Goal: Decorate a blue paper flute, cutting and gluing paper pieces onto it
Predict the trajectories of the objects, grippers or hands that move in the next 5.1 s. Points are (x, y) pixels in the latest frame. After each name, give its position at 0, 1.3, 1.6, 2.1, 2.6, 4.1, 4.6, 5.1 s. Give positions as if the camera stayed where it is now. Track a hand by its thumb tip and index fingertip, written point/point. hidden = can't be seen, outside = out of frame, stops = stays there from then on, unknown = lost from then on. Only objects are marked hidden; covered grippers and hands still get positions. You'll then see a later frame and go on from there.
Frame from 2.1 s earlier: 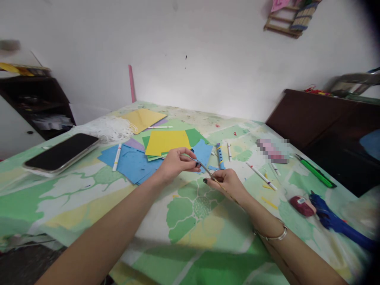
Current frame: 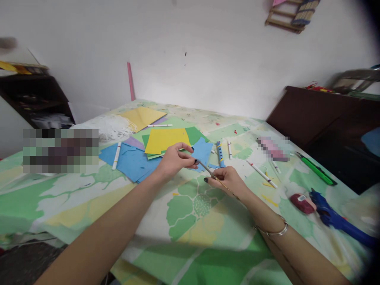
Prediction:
gold-handled scissors: (214, 177) (218, 170) (216, 173) (215, 173) (218, 173) (215, 183) stops
small blue paper piece: (197, 162) (203, 171) (205, 174) (205, 175) (208, 176) (194, 161) stops
left hand: (198, 160)/(193, 152) (201, 170)/(199, 162) (202, 174)/(201, 166) (202, 177)/(205, 172) (207, 178)/(209, 176) (196, 161)/(195, 163) stops
right hand: (207, 181)/(218, 186) (209, 171)/(208, 174) (206, 176)/(207, 175) (208, 179)/(209, 178) (211, 179)/(210, 177) (204, 194)/(219, 195) (203, 193)/(219, 194) (205, 189)/(220, 193)

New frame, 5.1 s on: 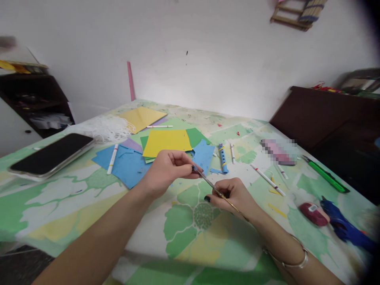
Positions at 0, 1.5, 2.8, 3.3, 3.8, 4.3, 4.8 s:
gold-handled scissors: (218, 192) (218, 190) (218, 190) (218, 189) (228, 181) stops
small blue paper piece: (196, 169) (197, 164) (197, 164) (197, 161) (211, 178) stops
left hand: (198, 167)/(197, 169) (200, 161)/(199, 165) (200, 161)/(199, 163) (199, 160)/(196, 162) (213, 178)/(212, 178) stops
right hand: (206, 199)/(224, 203) (207, 195)/(220, 203) (206, 191)/(222, 200) (205, 191)/(224, 199) (215, 178)/(213, 180) (213, 180)/(215, 183) (214, 180)/(215, 183)

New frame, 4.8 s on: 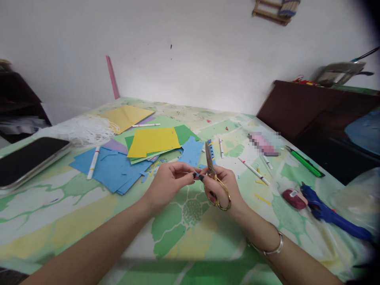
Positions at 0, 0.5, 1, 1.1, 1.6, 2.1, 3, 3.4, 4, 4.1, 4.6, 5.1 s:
right hand: (200, 176)/(202, 179) (198, 177)/(201, 178) (200, 180)/(201, 178) (201, 179)/(202, 178) (201, 174)/(200, 177) (200, 179)/(201, 177) (201, 182)/(202, 181) (200, 181)/(202, 182) (202, 183)/(203, 182) stops

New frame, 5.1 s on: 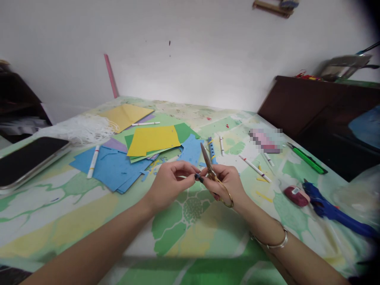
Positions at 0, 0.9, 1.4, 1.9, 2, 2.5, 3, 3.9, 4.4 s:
gold-handled scissors: (212, 174) (211, 175) (214, 173) (212, 174) (212, 174) (210, 184) (208, 184) stops
small blue paper piece: (198, 176) (199, 177) (199, 175) (199, 175) (199, 175) (182, 163) (183, 162) stops
left hand: (198, 176)/(198, 178) (197, 180)/(200, 184) (198, 177)/(197, 179) (199, 176)/(199, 177) (198, 176)/(198, 176) (182, 160)/(181, 161) (183, 159)/(183, 161) stops
right hand: (199, 182)/(200, 180) (202, 180)/(201, 180) (201, 178)/(201, 179) (200, 179)/(201, 178) (198, 178)/(201, 179) (198, 190)/(212, 193) (196, 189)/(211, 194) (194, 187)/(209, 193) (194, 187)/(210, 193)

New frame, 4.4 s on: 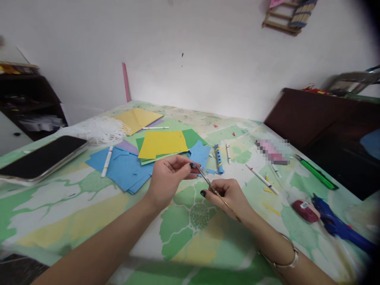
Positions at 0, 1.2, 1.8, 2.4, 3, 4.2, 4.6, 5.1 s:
right hand: (203, 192)/(219, 200) (202, 193)/(217, 201) (201, 193)/(217, 201) (201, 193)/(217, 201) (201, 193)/(216, 202) (202, 193)/(218, 201) (206, 195)/(223, 200) (209, 197)/(226, 199)

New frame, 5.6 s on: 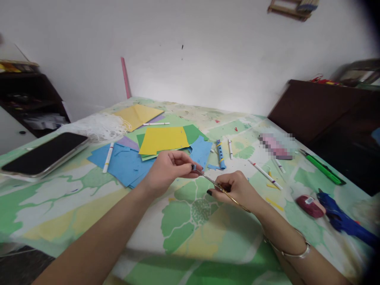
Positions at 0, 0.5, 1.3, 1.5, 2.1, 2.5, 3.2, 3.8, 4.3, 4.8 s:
gold-handled scissors: (221, 188) (224, 192) (223, 195) (223, 195) (224, 199) (224, 199) (224, 199) (225, 181) (220, 173) (222, 174)
small blue paper piece: (196, 168) (195, 176) (194, 184) (194, 186) (194, 192) (194, 194) (194, 193) (196, 167) (207, 174) (208, 171)
left hand: (197, 165)/(198, 168) (196, 176)/(195, 177) (191, 183)/(197, 184) (192, 185)/(197, 187) (191, 192)/(197, 192) (191, 194)/(197, 194) (192, 194)/(195, 194) (197, 163)/(195, 164) (209, 176)/(207, 179) (207, 170)/(205, 170)
right hand: (211, 192)/(230, 195) (214, 200)/(230, 201) (215, 205)/(232, 203) (215, 207)/(232, 204) (217, 213)/(234, 204) (218, 213)/(233, 206) (217, 217)/(233, 206) (215, 186)/(221, 188) (206, 175)/(210, 175) (211, 175)/(217, 182)

